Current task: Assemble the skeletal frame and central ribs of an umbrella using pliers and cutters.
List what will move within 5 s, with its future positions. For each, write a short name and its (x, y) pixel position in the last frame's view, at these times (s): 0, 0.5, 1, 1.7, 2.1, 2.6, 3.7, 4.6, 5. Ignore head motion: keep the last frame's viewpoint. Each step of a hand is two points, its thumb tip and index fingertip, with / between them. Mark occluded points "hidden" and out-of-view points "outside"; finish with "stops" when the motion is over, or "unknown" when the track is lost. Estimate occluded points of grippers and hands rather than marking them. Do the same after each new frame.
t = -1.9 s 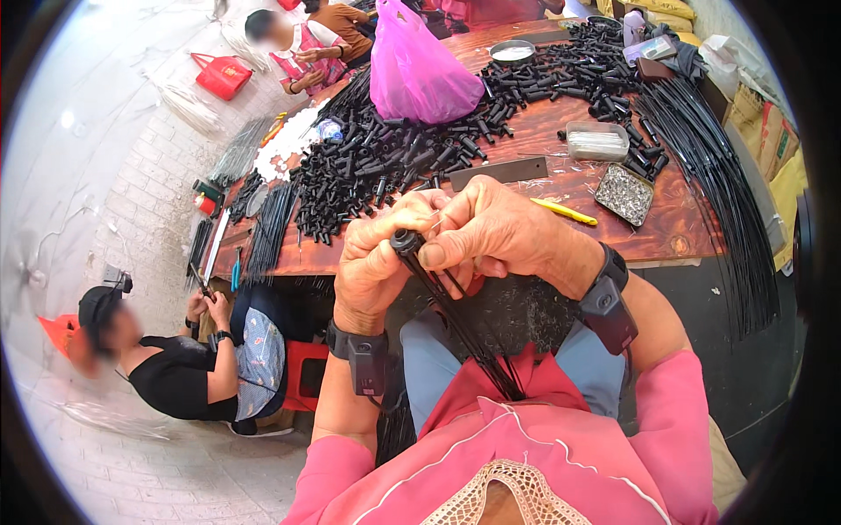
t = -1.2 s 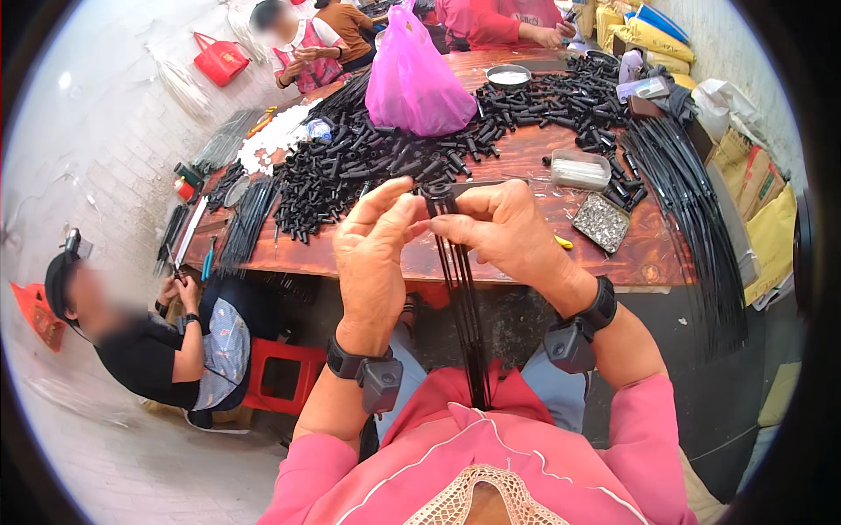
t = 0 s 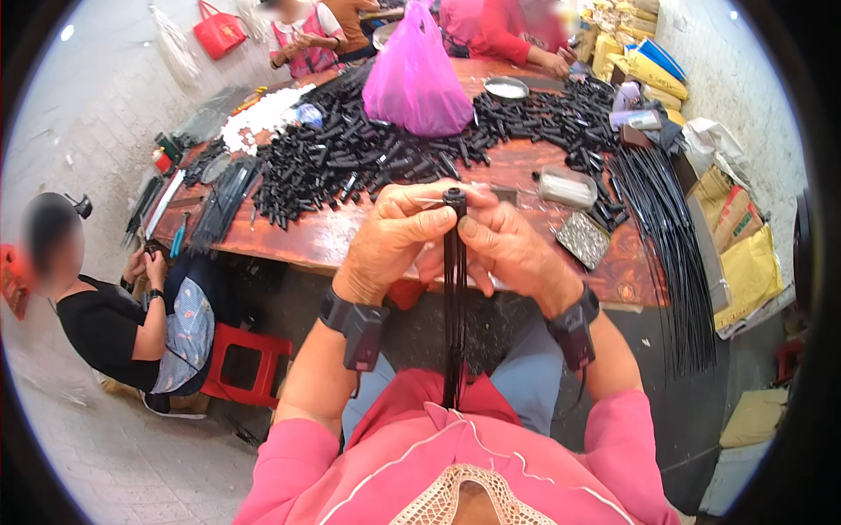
black umbrella rib assembly with plastic runner: (455, 291) (434, 271) (427, 307) (441, 315) (422, 314) (380, 329) (383, 329) (396, 327) (413, 323)
yellow-handled cutting pliers: (510, 244) (510, 244) (510, 244) (510, 244) (510, 244) (507, 246) (445, 309) (458, 315) (472, 315)
left hand: (456, 204)/(478, 189) (444, 232)/(440, 205) (408, 268)/(432, 273) (413, 271)/(434, 249) (416, 317)/(428, 278) (357, 301)/(390, 312) (396, 336)/(408, 284) (435, 342)/(436, 304) (451, 345)/(448, 313)
right hand: (460, 222)/(430, 239) (417, 301)/(423, 304) (443, 281)/(449, 260) (455, 277)/(457, 265) (454, 293)/(457, 304) (504, 257)/(503, 251) (453, 329)/(442, 311) (478, 351)/(477, 314) (502, 341)/(490, 300)

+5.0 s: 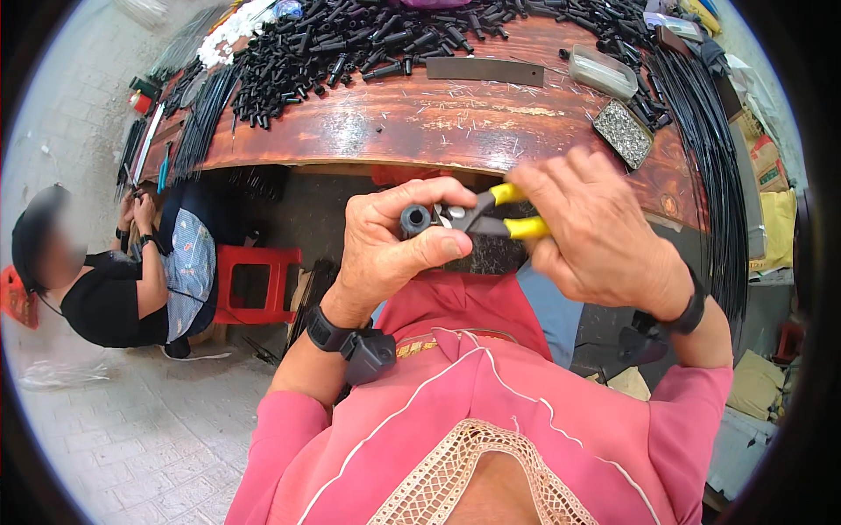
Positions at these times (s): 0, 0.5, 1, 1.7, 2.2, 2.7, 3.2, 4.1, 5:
black umbrella rib assembly with plastic runner: (417, 224) (418, 230) (402, 218) (407, 216) (455, 221) (461, 223) (469, 220) (474, 222) (464, 227)
yellow-handled cutting pliers: (497, 211) (495, 237) (477, 208) (511, 186) (626, 111) (601, 106) (642, 96) (651, 104) (550, 104)
left hand: (469, 255)/(463, 208) (462, 268)/(469, 211) (337, 150)/(451, 180) (344, 142)/(446, 151) (347, 163)/(444, 159) (389, 179)/(446, 182) (413, 166)/(471, 152) (429, 162)/(478, 156) (464, 178)/(465, 121)
right hand: (534, 247)/(519, 192) (521, 267)/(524, 227) (508, 234)/(497, 188) (528, 184)/(542, 180) (636, 140)/(636, 133) (619, 127)/(620, 123) (626, 125)/(627, 115) (630, 124)/(630, 115) (480, 141)/(488, 124)

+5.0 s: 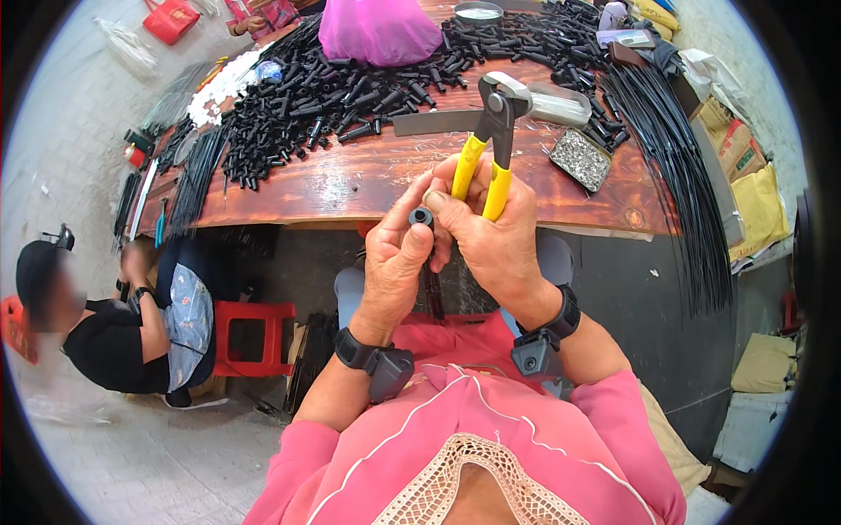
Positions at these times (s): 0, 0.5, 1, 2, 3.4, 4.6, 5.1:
black umbrella rib assembly with plastic runner: (430, 269) (424, 273) (414, 279) (418, 278) (390, 282) (432, 248) (446, 252)
yellow-handled cutting pliers: (489, 152) (481, 156) (468, 165) (468, 161) (442, 238) (564, 140) (595, 137)
left hand: (421, 228)/(426, 175) (419, 234)/(423, 180) (404, 244)/(418, 187) (403, 243)/(426, 188) (347, 211)/(410, 219) (370, 204)/(424, 217) (403, 208)/(453, 214)
right hand: (435, 193)/(441, 177) (429, 205)/(433, 188) (422, 213)/(422, 204) (424, 215)/(419, 202) (480, 242)/(479, 223) (581, 157)/(581, 151) (577, 170)/(571, 159)

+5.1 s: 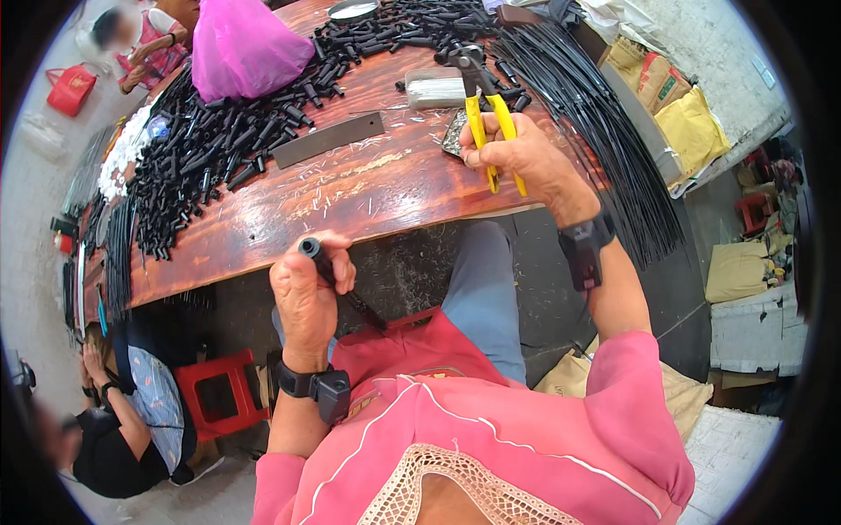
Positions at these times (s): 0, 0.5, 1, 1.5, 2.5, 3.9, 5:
black umbrella rib assembly with plastic runner: (343, 290) (334, 313) (337, 315) (345, 311) (341, 317) (318, 329) (318, 330)
yellow-handled cutting pliers: (488, 114) (373, 185) (327, 219) (342, 199) (363, 198) (346, 264) (348, 266)
left hand: (283, 261)/(343, 245) (325, 274)/(330, 243) (326, 275)/(316, 232) (255, 260)/(318, 209) (270, 263)/(325, 216) (241, 267)/(316, 243) (251, 270)/(321, 245)
right hand: (472, 156)/(465, 145) (347, 264)/(336, 234) (332, 267)/(323, 255) (331, 244)/(319, 236) (323, 254)/(313, 240) (399, 254)/(365, 225) (409, 248)/(375, 220)

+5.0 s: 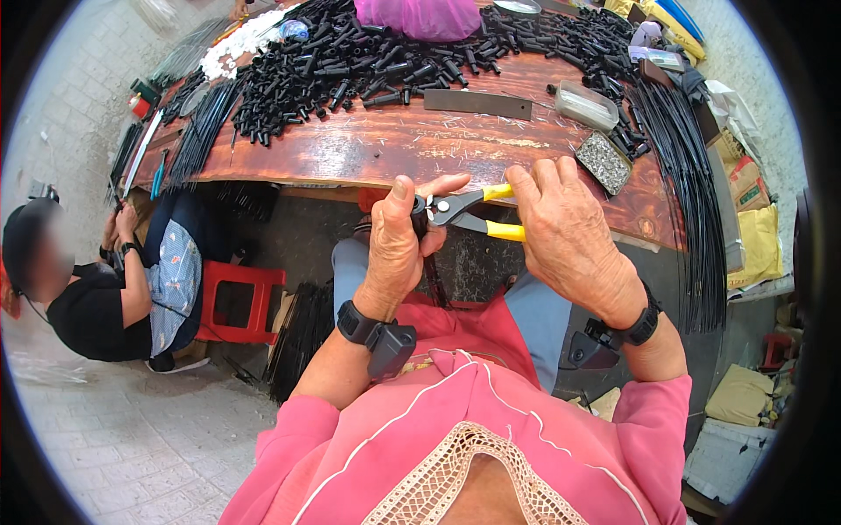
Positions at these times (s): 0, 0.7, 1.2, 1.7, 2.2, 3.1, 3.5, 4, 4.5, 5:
black umbrella rib assembly with plastic runner: (428, 259) (416, 261) (418, 259) (329, 222) (187, 290) (298, 362) hidden hidden hidden hidden
yellow-handled cutting pliers: (485, 211) (483, 217) (463, 210) (534, 162) (539, 146) (538, 160) stops
left hand: (397, 173)/(461, 184) (378, 171)/(447, 189) (369, 170)/(439, 194) (203, 154)/(264, 143) (94, 222)/(122, 216) (283, 325)/(279, 323) (354, 408)/(336, 405) (344, 418)/(340, 417) (371, 267)/(375, 265) (296, 309)/(293, 297)
right hand: (536, 220)/(523, 182) (518, 228)/(524, 210) (510, 213)/(512, 200) (535, 197)/(555, 171) (549, 158)/(551, 133) (526, 200)/(525, 190) (539, 215)/(538, 205) (547, 211)/(548, 199) (673, 210)/(689, 209) (677, 203)/(705, 199)

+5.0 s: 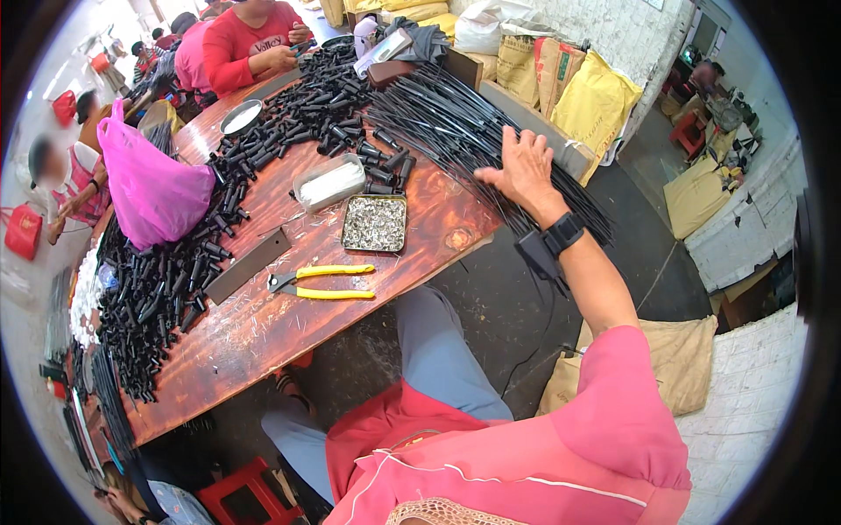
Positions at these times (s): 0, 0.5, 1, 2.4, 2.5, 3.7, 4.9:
bunch of loose black umbrella ribs: hidden (512, 153) (522, 151) (529, 131) (531, 132) (515, 140) (486, 5)
left hand: (282, 484)/(273, 477) (310, 414)/(304, 404) (352, 504)/(347, 498) outside outside (145, 426)/(143, 413) (90, 468)/(86, 457)
right hand: (486, 170)/(510, 139) (501, 154)/(512, 149) (507, 137)/(517, 139) (524, 121)/(532, 114) (525, 122)/(532, 114) (520, 137)/(526, 137) outside/(477, 14)

